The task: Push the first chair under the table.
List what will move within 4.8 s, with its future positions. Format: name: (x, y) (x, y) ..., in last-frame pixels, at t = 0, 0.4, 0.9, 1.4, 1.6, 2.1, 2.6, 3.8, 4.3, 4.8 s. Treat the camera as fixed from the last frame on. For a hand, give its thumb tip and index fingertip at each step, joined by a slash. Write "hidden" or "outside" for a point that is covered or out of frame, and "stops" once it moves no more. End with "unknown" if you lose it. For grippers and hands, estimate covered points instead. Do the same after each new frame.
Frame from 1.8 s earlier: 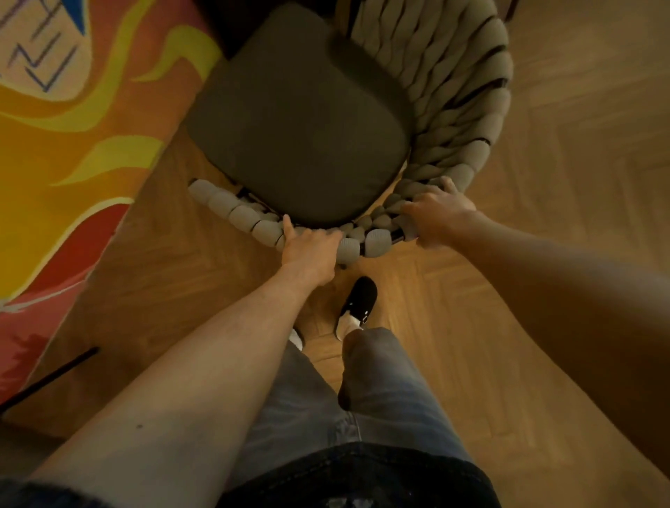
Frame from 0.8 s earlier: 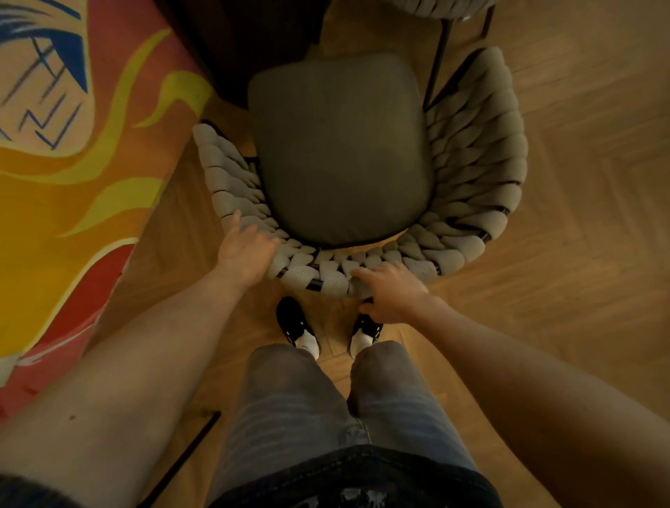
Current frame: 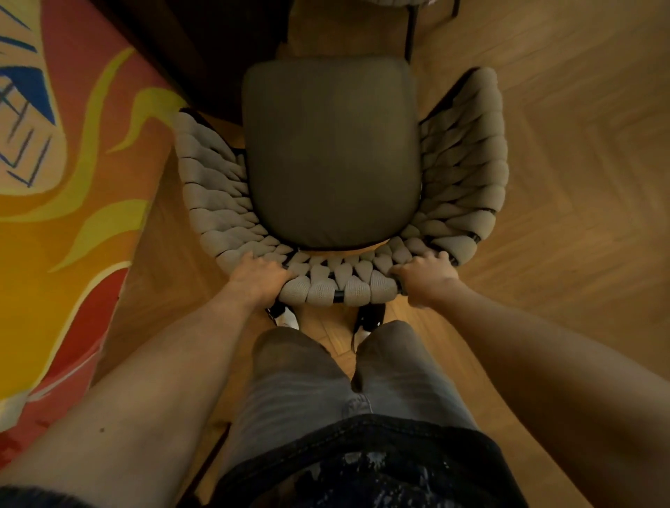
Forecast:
woven chair with gray seat: (335, 173) (361, 165) (408, 158) (422, 141) (420, 140) (415, 115) (430, 144) outside outside outside
left hand: (277, 288)/(296, 274) (264, 234)/(283, 234) (284, 169)/(301, 179) (301, 93)/(317, 114) (316, 71)/(326, 97) (321, 44)/outside (336, 69)/(347, 40) (666, 60)/outside outside outside
right hand: (411, 289)/(395, 270) (373, 306)/(365, 285) (344, 285)/(350, 269) (304, 220)/(320, 217) (296, 200)/(310, 197) (304, 184)/(325, 204) (325, 201)/(315, 221) (648, 190)/(624, 206) outside outside

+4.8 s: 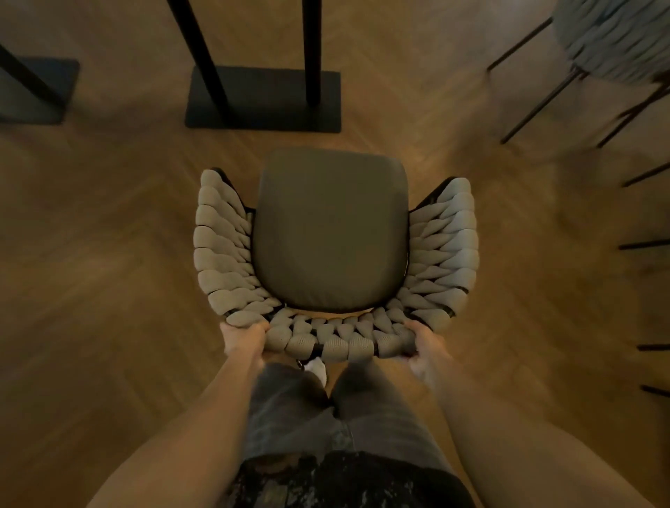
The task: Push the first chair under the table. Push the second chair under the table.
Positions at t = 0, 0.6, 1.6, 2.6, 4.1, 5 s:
woven chair with gray seat: (332, 243) (345, 145) (359, 103) (353, 101) (260, 189) (260, 189)
left hand: (270, 324)/(246, 318) (295, 206)/(272, 203) (319, 153)/(295, 151) (308, 150)/(285, 149) outside outside
right hand: (401, 322)/(408, 325) (408, 196)/(412, 207) (422, 149)/(426, 162) (413, 147)/(414, 158) (141, 402)/(150, 393) outside

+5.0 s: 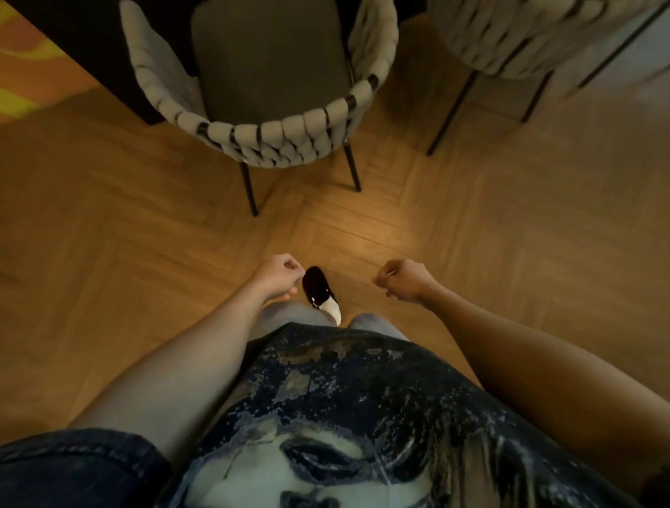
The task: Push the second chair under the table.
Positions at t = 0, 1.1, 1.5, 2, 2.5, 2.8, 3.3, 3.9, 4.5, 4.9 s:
woven chair with gray seat: (270, 73) (282, 90) (283, 91) (315, 122) (352, 169) (378, 199) (409, 259) (414, 326) (411, 344) (411, 342)
left hand: (301, 269)/(303, 273) (241, 153)/(249, 140) (222, 149)/(241, 143) (210, 162)/(235, 157) (228, 190)/(256, 192) (247, 184)/(271, 192) (307, 180)/(324, 198) (392, 202)/(395, 227) (427, 217)/(456, 244) (449, 234)/(461, 230)
right hand: (375, 279)/(380, 284) (335, 140)/(327, 121) (342, 129)/(328, 118) (329, 193)/(328, 184) (324, 263)/(324, 247) (313, 288)/(315, 272) (302, 298)/(311, 285) (309, 290)/(329, 288) (335, 277)/(351, 307) (331, 300)/(309, 313)

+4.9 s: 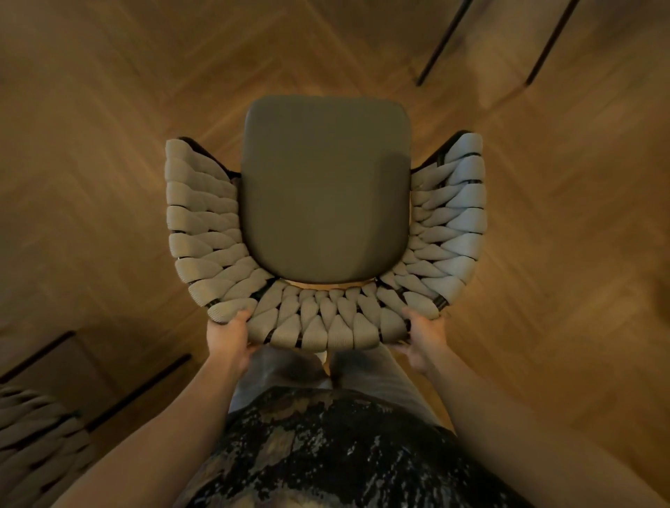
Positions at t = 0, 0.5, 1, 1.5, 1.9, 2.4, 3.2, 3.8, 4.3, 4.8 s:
woven chair with gray seat: (327, 207) (326, 139) (314, 26) outside outside outside outside outside outside outside
left hand: (250, 309)/(235, 302) (244, 226)/(232, 220) (234, 103)/(225, 103) outside outside outside outside outside outside outside
right hand: (403, 313)/(425, 309) (396, 241)/(410, 236) (384, 126)/(395, 130) (387, 0)/(396, 12) outside outside outside outside outside outside

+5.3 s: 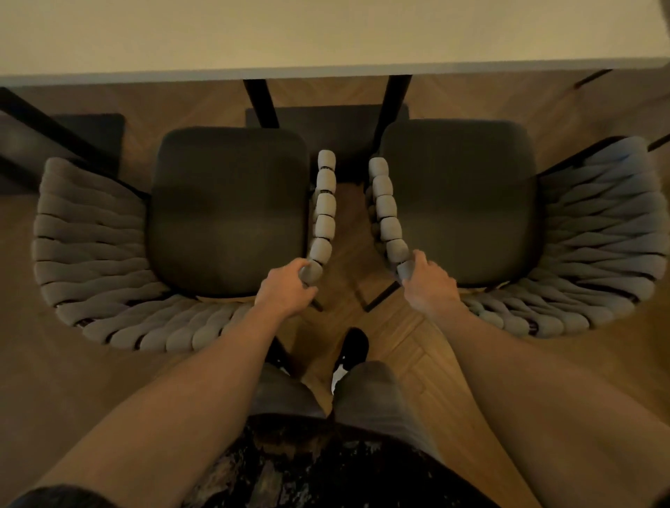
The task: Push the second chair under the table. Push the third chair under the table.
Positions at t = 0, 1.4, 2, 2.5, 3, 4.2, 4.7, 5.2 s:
woven chair with gray seat: (476, 218) (450, 178) stops
woven chair with gray seat: (218, 228) (246, 187) stops
left hand: (314, 285)/(309, 259) outside outside outside outside outside outside outside
right hand: (404, 280)/(415, 253) (168, 475)/(186, 418) outside outside outside outside outside outside

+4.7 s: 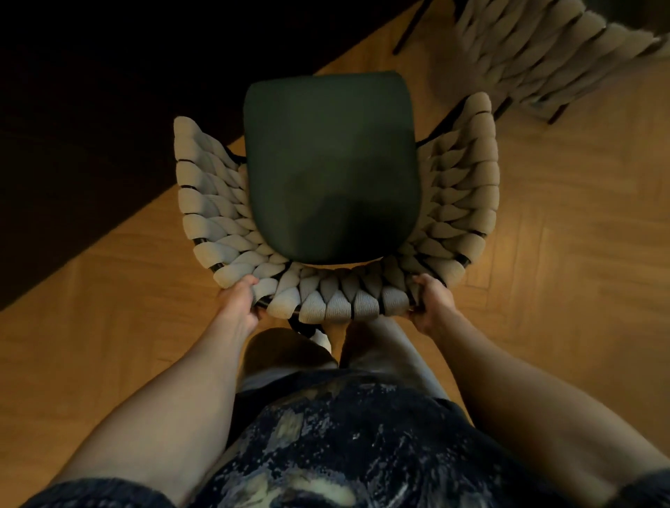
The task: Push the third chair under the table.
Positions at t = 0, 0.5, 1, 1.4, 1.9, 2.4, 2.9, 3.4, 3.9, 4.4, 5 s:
woven chair with green seat: (333, 186) (388, 210) (419, 253) (450, 295) (443, 331) (440, 342) (438, 341) (465, 373) (522, 456) outside outside
left hand: (262, 281)/(258, 278) (280, 254)/(275, 251) (309, 227)/(301, 215) (372, 216)/(372, 204) (428, 218)/(436, 210) (459, 233)/(461, 224) (407, 220)/(418, 249) (454, 256)/(446, 280) (527, 351)/(513, 367) (609, 447)/(599, 450) outside
right hand: (408, 282)/(407, 278) (405, 329)/(405, 329) (368, 362)/(368, 362) (360, 364)/(352, 360) (335, 334)/(329, 331) (338, 329)/(327, 323) (326, 296)/(353, 307) (361, 336)/(384, 335) (431, 429)/(448, 421) outside outside

